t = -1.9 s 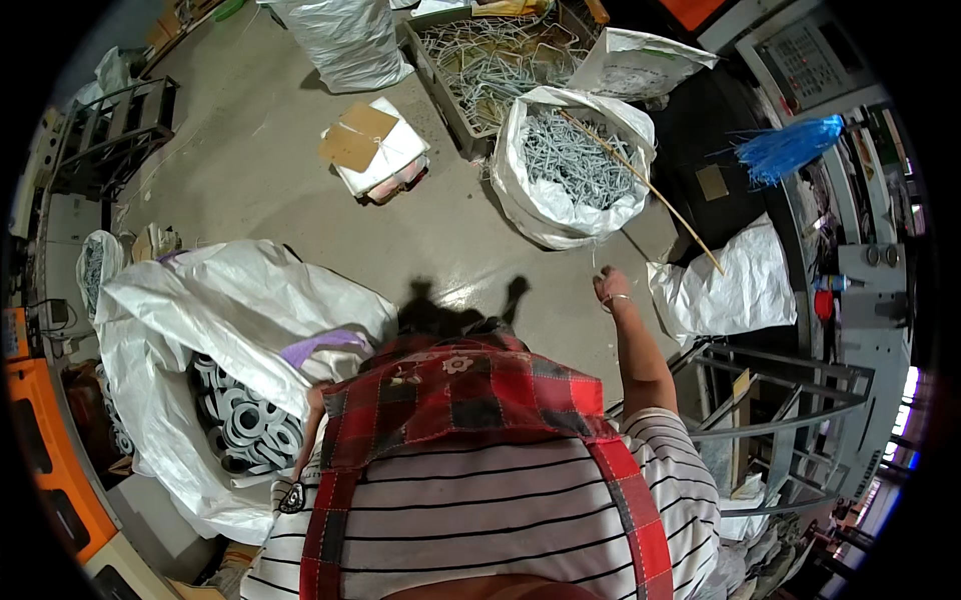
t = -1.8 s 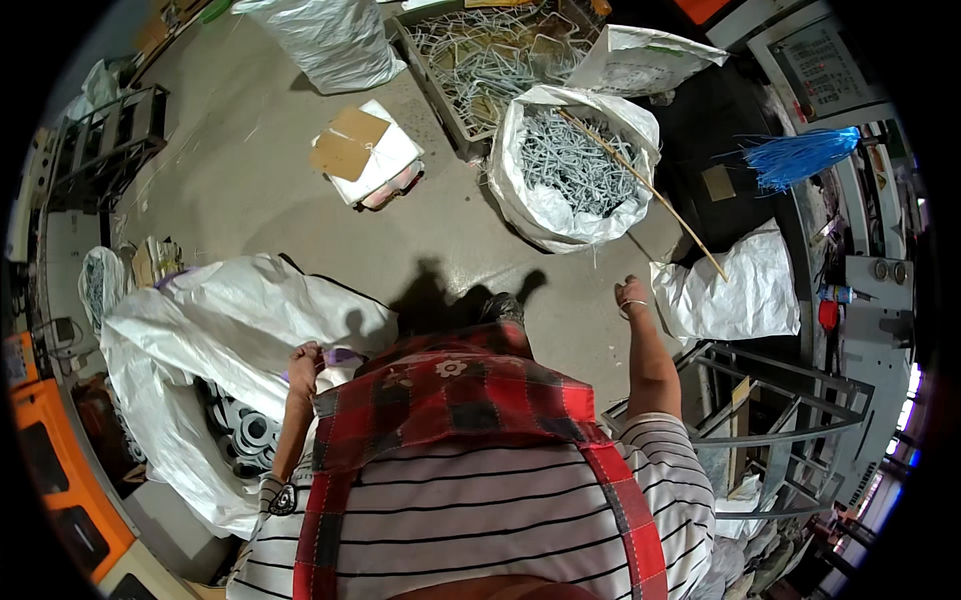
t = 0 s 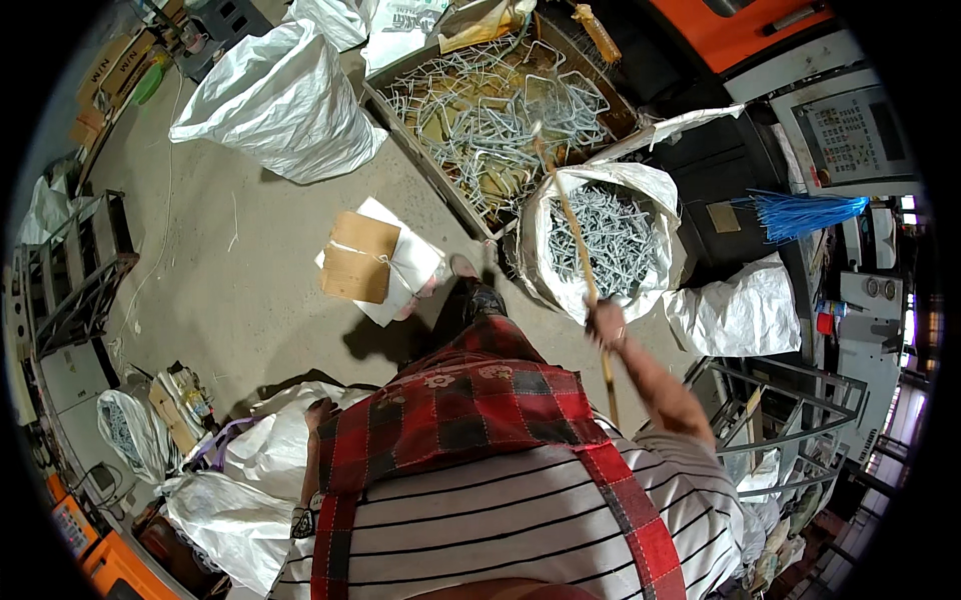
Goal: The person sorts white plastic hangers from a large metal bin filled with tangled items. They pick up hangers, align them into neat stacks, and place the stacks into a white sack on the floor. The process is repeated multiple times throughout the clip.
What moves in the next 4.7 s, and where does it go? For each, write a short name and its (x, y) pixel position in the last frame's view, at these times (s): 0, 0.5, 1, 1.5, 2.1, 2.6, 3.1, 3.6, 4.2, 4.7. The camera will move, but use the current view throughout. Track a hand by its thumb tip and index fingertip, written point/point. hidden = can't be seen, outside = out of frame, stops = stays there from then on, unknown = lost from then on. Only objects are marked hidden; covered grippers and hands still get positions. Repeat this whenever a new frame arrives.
long bamboo stick: (584, 261) (579, 164) (583, 150) (527, 165) (486, 124) (564, 175) (520, 143) (506, 132) (497, 131) (488, 142)
tall white woven sack: (282, 105) (282, 105) (282, 105) (282, 105) (300, 101) (315, 113) (287, 104) (292, 108) (285, 127) (276, 120)
left hand: (325, 397)/(329, 397) (286, 369)/(290, 373) (243, 277)/(242, 284) (254, 63)/(239, 78) (296, 34)/(294, 46) (278, 52)/(279, 48) (281, 26)/(271, 29) (254, 47)/(244, 25) (242, 48)/(239, 49) (265, 12)/(263, 11)
right hand: (587, 299)/(593, 316) (580, 157)/(582, 158) (579, 161)/(581, 158) (524, 195)/(531, 193) (481, 163)/(481, 164) (533, 177)/(532, 183) (508, 199)/(516, 198) (495, 165)/(497, 169) (489, 183)/(483, 186) (483, 208)/(481, 219)

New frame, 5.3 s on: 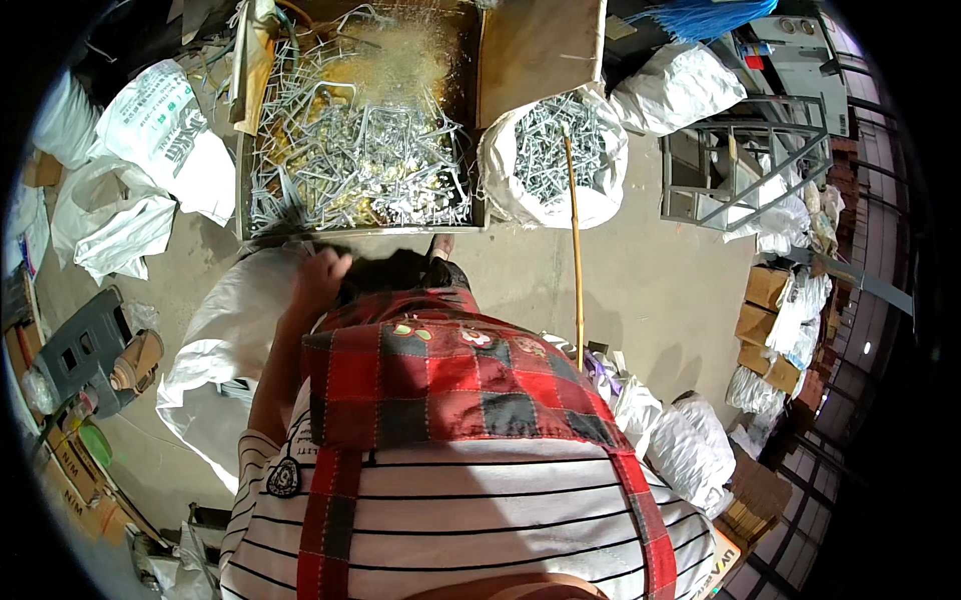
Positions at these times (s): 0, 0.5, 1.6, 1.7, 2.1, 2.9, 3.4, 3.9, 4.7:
long bamboo stick: (577, 247) (595, 153) (599, 173) stops
stack of white plastic hangers: hidden hidden (330, 181) (323, 191) (339, 191) (302, 193) (299, 197) (288, 205) (285, 209)
left hand: (346, 273)/(333, 275) (379, 393)/(358, 399) (319, 184)/(332, 198) (311, 194)/(326, 203) (333, 188)/(338, 189) (271, 205)/(273, 204) (264, 212)/(268, 212) (254, 221)/(258, 220) (259, 222)/(260, 218)
right hand: (574, 375)/(573, 382) (604, 197)/(607, 205) (397, 155)/(403, 151) (398, 160)/(404, 155) (409, 161)/(419, 157) (440, 92)/(444, 98) (379, 91)/(385, 73) (322, 186)/(323, 180) (333, 149)/(338, 138)

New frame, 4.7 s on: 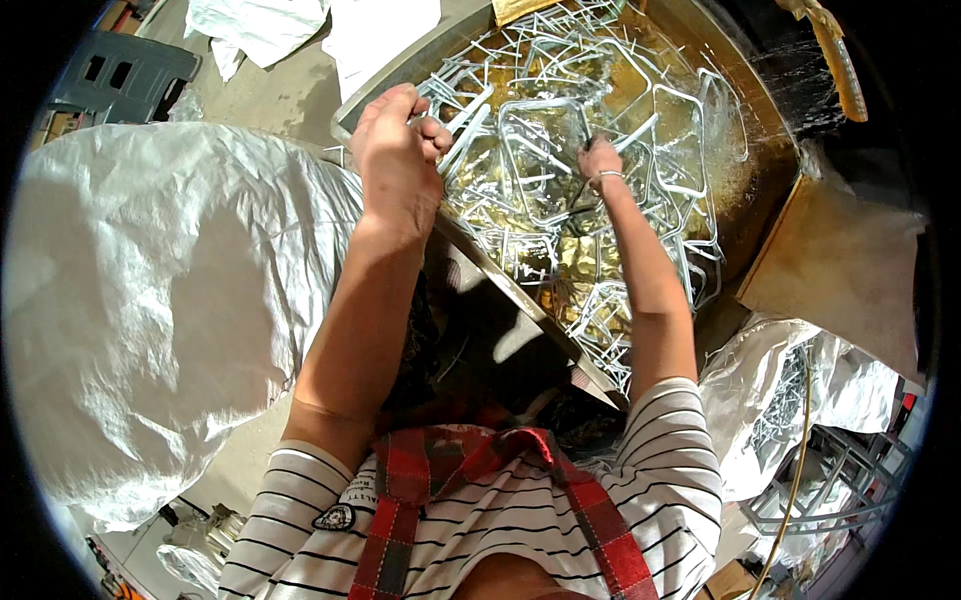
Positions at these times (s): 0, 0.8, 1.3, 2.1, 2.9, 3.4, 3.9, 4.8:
stack of white plastic hangers: (473, 127) (501, 146) (567, 136) (396, 92) (477, 105) (384, 81) (395, 79) (604, 159)
left hand: (403, 92)/(410, 93) (412, 93)/(417, 95) (557, 119)/(524, 102) (391, 62)/(380, 64) (494, 73)/(480, 69) (424, 65)/(374, 52) (452, 67)/(404, 45) (583, 94)/(570, 79)
right hand: (574, 149)/(590, 145) (588, 164)/(592, 158) (635, 112)/(646, 112) (485, 105)/(483, 103) (527, 109)/(554, 111) (526, 127)/(523, 117) (581, 116)/(578, 104) (702, 158)/(729, 146)

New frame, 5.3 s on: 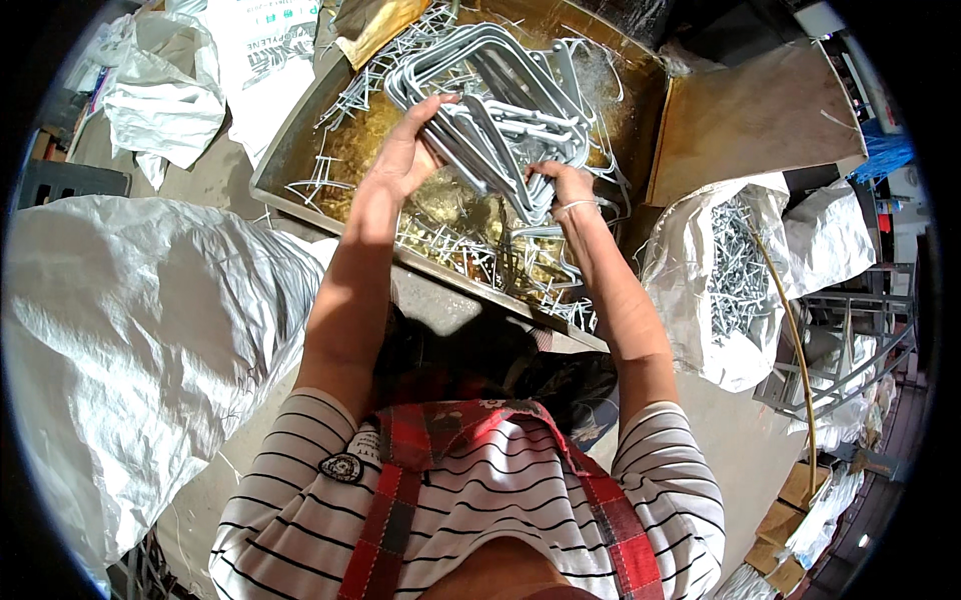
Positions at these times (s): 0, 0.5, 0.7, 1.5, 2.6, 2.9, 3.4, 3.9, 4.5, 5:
stack of white plastic hangers: (488, 117) (379, 121) (380, 120) (514, 154) (409, 91) (477, 108) (529, 160) (532, 160) (494, 180) (479, 195)
left hand: (431, 100)/(452, 103) (354, 83)/(358, 84) (425, 95)/(415, 91) (528, 151)/(532, 137) (369, 84)/(380, 84) (490, 126)/(482, 109) (550, 205)/(549, 171) (501, 126)/(511, 132) (489, 124)/(513, 117) (434, 139)/(477, 125)
right hand: (538, 164)/(535, 165) (641, 199)/(646, 202) (643, 166)/(651, 146) (540, 107)/(533, 66) (576, 231)/(574, 222) (742, 212)/(767, 200) (575, 118)/(564, 120) (589, 171)/(587, 158) (521, 284)/(515, 260) (515, 189)/(489, 193)

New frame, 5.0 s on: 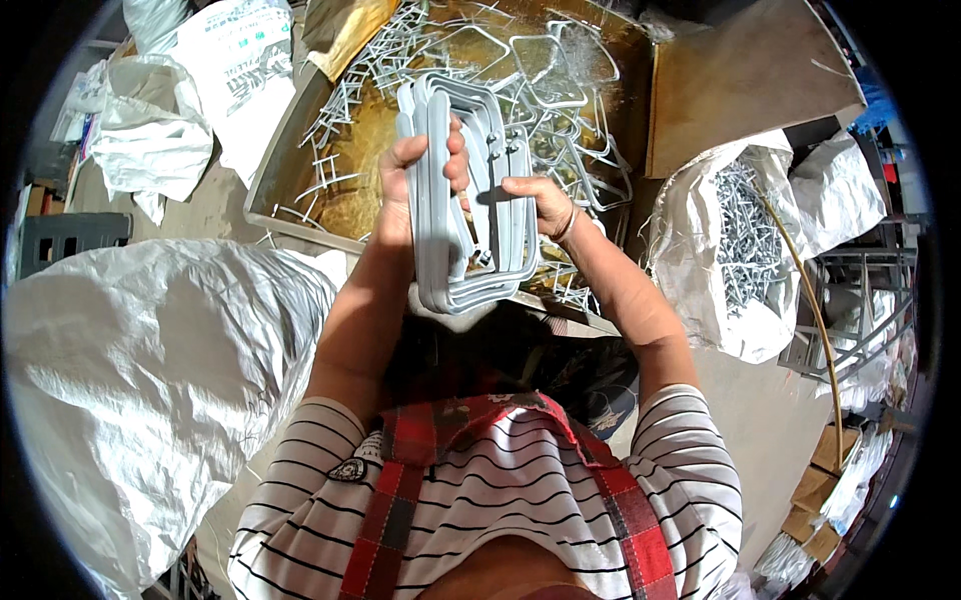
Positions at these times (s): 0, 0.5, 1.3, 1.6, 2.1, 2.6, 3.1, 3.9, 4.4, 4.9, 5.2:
tall white woven sack: (158, 382) (158, 382) (158, 382) (158, 382) (136, 402) (158, 406) (193, 381) (150, 407) (136, 425) (188, 370) (188, 370)
stack of white plastic hangers: (466, 192) (467, 174) (494, 207) (556, 101) outside (75, 474) (91, 452) (112, 376) (137, 513) hidden hidden
left hand: (409, 143)/(451, 122) (414, 126)/(447, 116) (392, 177)/(384, 190) (392, 112)/(390, 101) unknown
right hand: (505, 180)/(479, 188) (501, 184)/(494, 180) (525, 200)/(529, 200) (585, 140)/(591, 142) unknown

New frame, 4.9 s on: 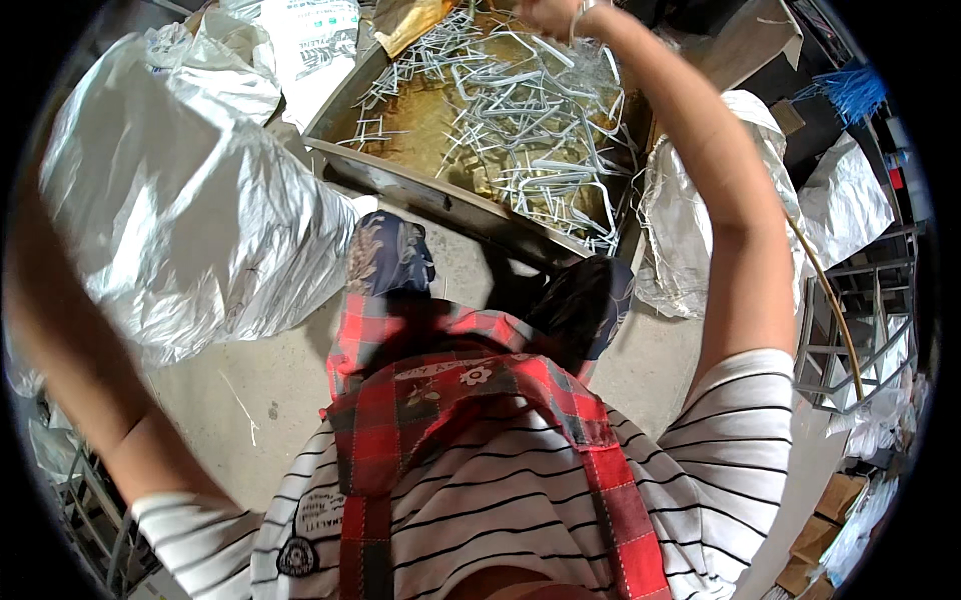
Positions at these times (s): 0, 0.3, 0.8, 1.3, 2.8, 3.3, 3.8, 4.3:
stack of white plastic hangers: hidden (591, 190) (588, 224) (584, 162) (523, 103) (517, 102) (478, 83) (471, 87)
left hand: outside (522, 78)/(496, 97) (531, 143)/(522, 128) (572, 161)/(558, 121) (506, 78)/(516, 83) (525, 104)/(524, 104) (479, 56)/(484, 55) (498, 76)/(497, 79)
right hand: (515, 13)/(535, 17) (610, 143)/(616, 144) (607, 217)/(616, 216) (595, 159)/(608, 151) (548, 166)/(546, 167) (582, 95)/(578, 74) (621, 184)/(622, 179) (567, 164)/(588, 153)

